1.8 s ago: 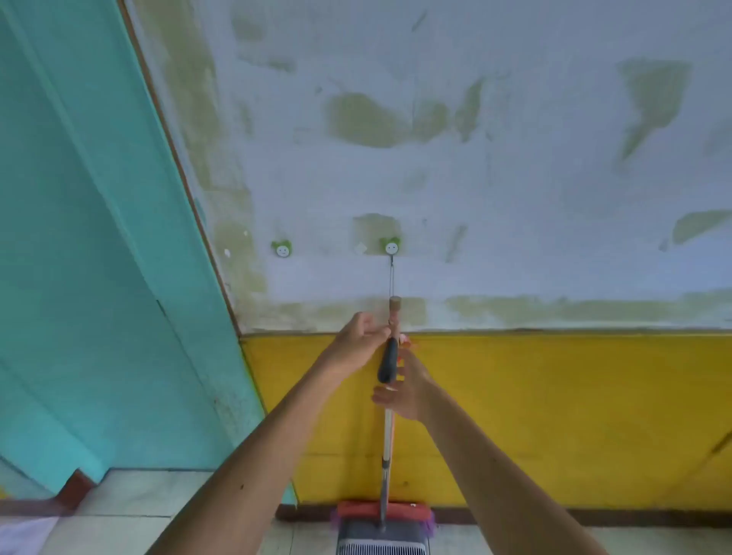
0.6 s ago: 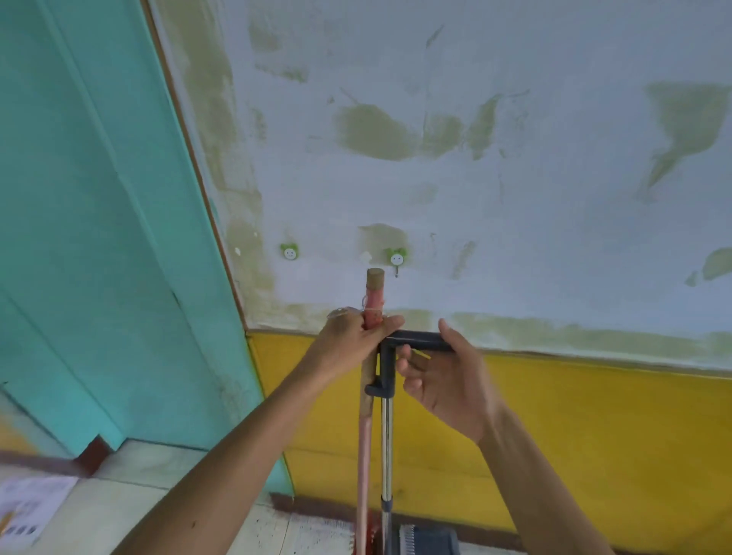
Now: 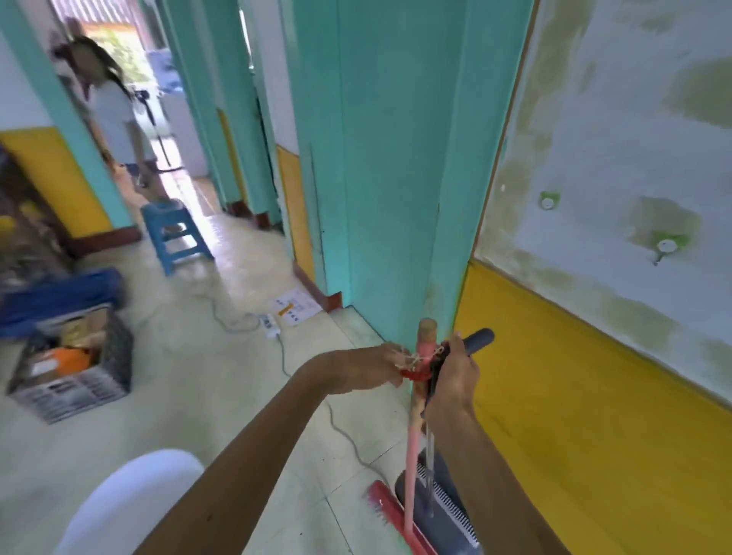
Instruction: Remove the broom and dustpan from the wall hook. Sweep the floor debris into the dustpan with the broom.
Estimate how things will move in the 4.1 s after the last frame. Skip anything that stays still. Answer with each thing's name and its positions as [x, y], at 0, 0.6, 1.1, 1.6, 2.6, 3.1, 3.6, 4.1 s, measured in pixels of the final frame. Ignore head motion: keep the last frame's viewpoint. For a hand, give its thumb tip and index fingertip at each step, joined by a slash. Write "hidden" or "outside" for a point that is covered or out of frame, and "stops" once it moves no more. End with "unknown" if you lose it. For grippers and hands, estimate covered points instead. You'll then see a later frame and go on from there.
red broom with wooden handle: [413, 452] outside outside hidden hidden hidden hidden hidden
gray long-handled dustpan: [440, 503] outside outside outside outside outside outside outside
left hand: [408, 382]/[419, 380] outside outside unknown
right hand: [453, 334]/[435, 346] [242, 525]/outside outside unknown

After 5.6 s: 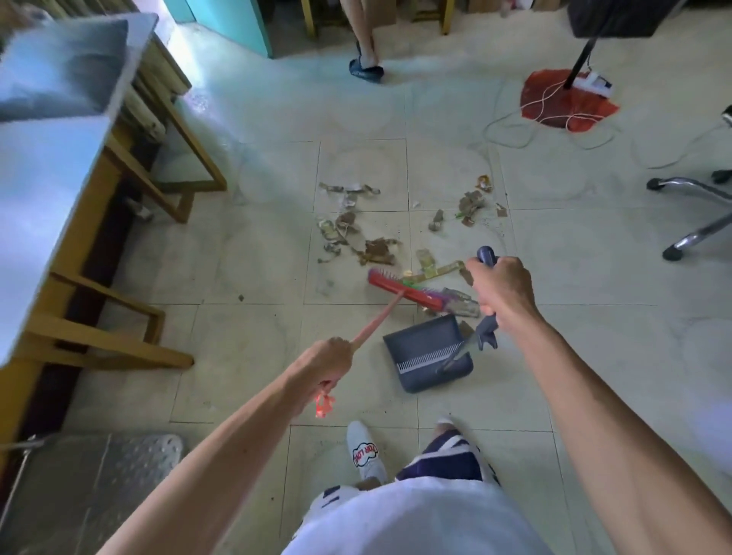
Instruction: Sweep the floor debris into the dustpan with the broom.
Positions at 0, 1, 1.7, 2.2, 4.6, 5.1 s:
red broom with wooden handle: [375, 324] [296, 119] [327, 124] [390, 179] hidden [448, 181]
gray long-handled dustpan: [428, 352] [329, 113] [387, 85] [472, 92] [642, 139] [553, 176]
pile of paper and cardboard scraps: [395, 252] [337, 121] [367, 105] [448, 155] hidden [463, 207]
left hand: [340, 358]/[338, 360] [288, 142]/[288, 146] [311, 135]/[312, 131] [394, 205]/[402, 208] unknown
right hand: [472, 263]/[476, 278] [374, 51]/[381, 57] outside/[439, 10] [507, 13]/[517, 25] [683, 85]/[704, 93] [625, 138]/[648, 152]

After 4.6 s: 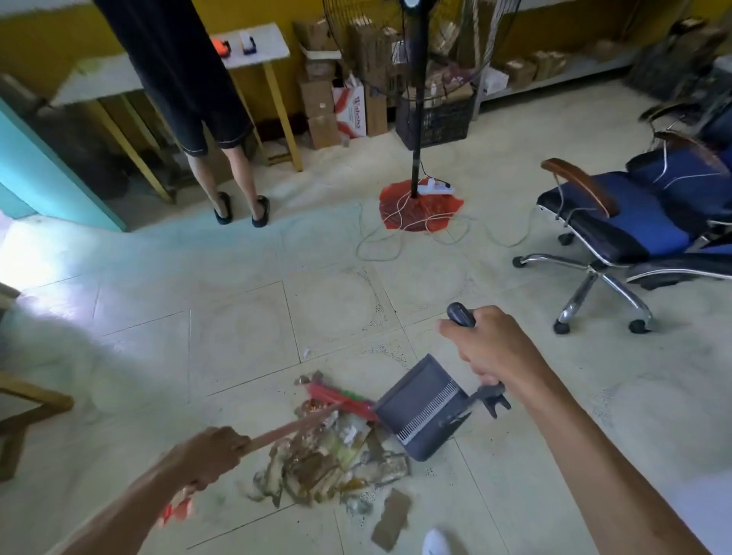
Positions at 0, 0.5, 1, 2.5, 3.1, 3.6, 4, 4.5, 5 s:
red broom with wooden handle: hidden [274, 409] [259, 485] outside outside outside outside outside outside
gray long-handled dustpan: [422, 407] [339, 479] outside outside outside outside outside outside outside
pile of paper and cardboard scraps: hidden [272, 493] outside outside outside outside outside outside outside
right hand: [443, 324]/[463, 340] [405, 405]/[430, 438] [423, 516]/outside outside outside outside outside outside [349, 535]/[372, 550]

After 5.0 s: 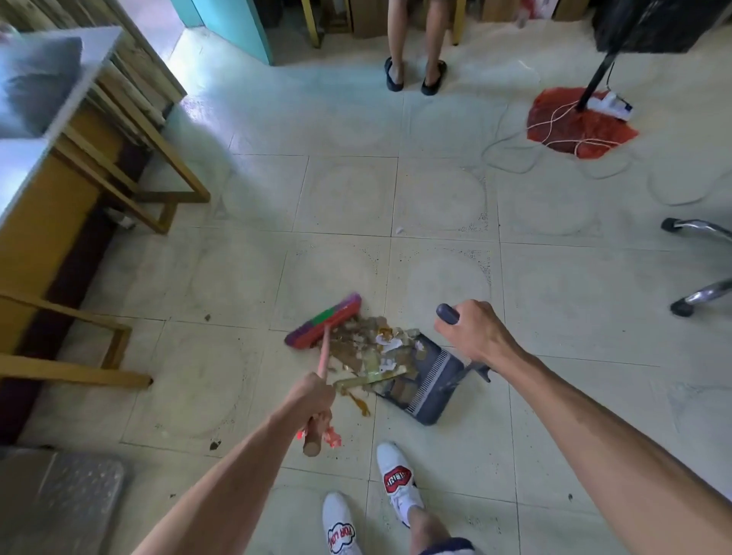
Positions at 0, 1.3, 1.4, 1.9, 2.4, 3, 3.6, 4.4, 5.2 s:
red broom with wooden handle: [324, 355] [327, 374] [348, 386] [303, 358] [304, 430] [345, 320] [370, 297] [372, 357] [421, 334]
gray long-handled dustpan: [423, 380] [429, 366] [429, 369] [421, 387] [398, 426] [403, 379] [426, 337] [421, 368] [455, 379]
pile of paper and cardboard scraps: [375, 357] [393, 357] [396, 362] [391, 384] [353, 441] [375, 365] [415, 310] [407, 358] [433, 379]
left hand: [319, 395]/[318, 398] [316, 421]/[315, 410] [335, 435]/[334, 430] [259, 396]/[261, 397] [287, 468]/[291, 471] [299, 352]/[309, 350] [329, 325]/[334, 320] [320, 390]/[332, 387] [371, 334]/[370, 337]
right hand: [440, 323]/[462, 333] [414, 302]/[429, 307] [414, 303]/[429, 308] [423, 319]/[434, 325] [430, 344]/[438, 354] [447, 309]/[455, 328] [443, 285]/[449, 300] [463, 318]/[474, 340] [580, 343]/[577, 388]

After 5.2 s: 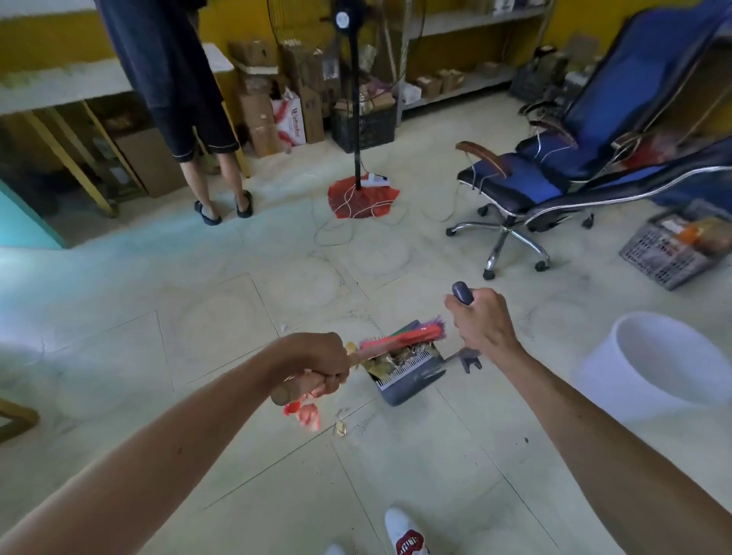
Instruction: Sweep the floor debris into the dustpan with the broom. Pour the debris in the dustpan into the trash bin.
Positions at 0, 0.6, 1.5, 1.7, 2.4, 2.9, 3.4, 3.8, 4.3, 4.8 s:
red broom with wooden handle: [368, 352] [534, 316] outside outside [674, 238] [648, 226] [654, 196] [667, 202] outside outside
gray long-handled dustpan: [405, 368] [546, 352] outside outside outside outside outside [728, 240] outside outside
pile of paper and cardboard scraps: [395, 360] [494, 352] [721, 340] [725, 352] [686, 344] [675, 340] [642, 344] stops
left hand: [337, 376]/[338, 378] [493, 314]/[486, 322] [692, 258]/[691, 262] [702, 280]/[703, 289] [629, 244]/[634, 240] [611, 233]/[613, 231] [609, 207]/[617, 202] [622, 215]/[627, 207] outside outside
right hand: [447, 299]/[462, 324] [640, 291]/[643, 315] outside outside [639, 275]/[639, 280] [634, 285]/[641, 276] [644, 278]/[647, 275] [649, 265]/[659, 263] outside outside

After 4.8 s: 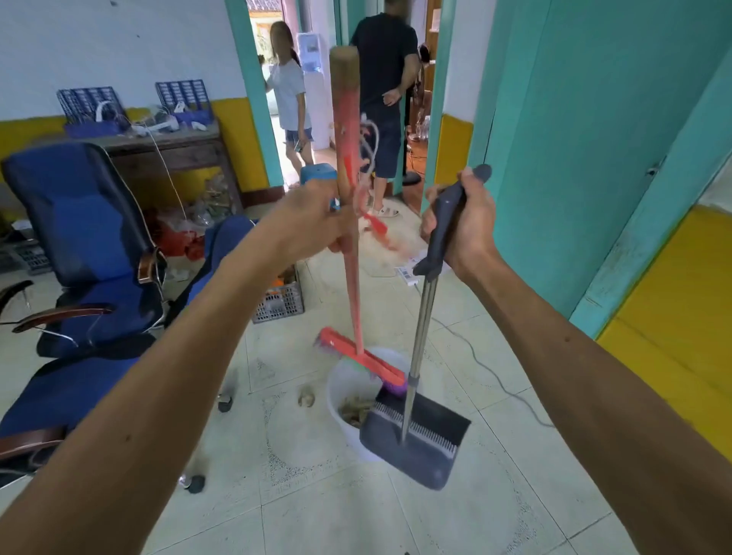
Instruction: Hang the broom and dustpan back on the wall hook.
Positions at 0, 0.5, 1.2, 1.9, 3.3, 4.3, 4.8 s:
red broom with wooden handle: [352, 269] [418, 317] [484, 323] [577, 293] [700, 258] outside outside
gray long-handled dustpan: [414, 435] [478, 495] [587, 477] [618, 382] [686, 304] outside outside
left hand: [359, 208]/[358, 218] [430, 220]/[433, 225] [540, 172]/[520, 190] [629, 234]/[626, 203] outside outside outside
right hand: [459, 173]/[436, 195] [492, 203]/[487, 215] [652, 174]/[673, 183] [726, 152]/[709, 155] outside outside outside

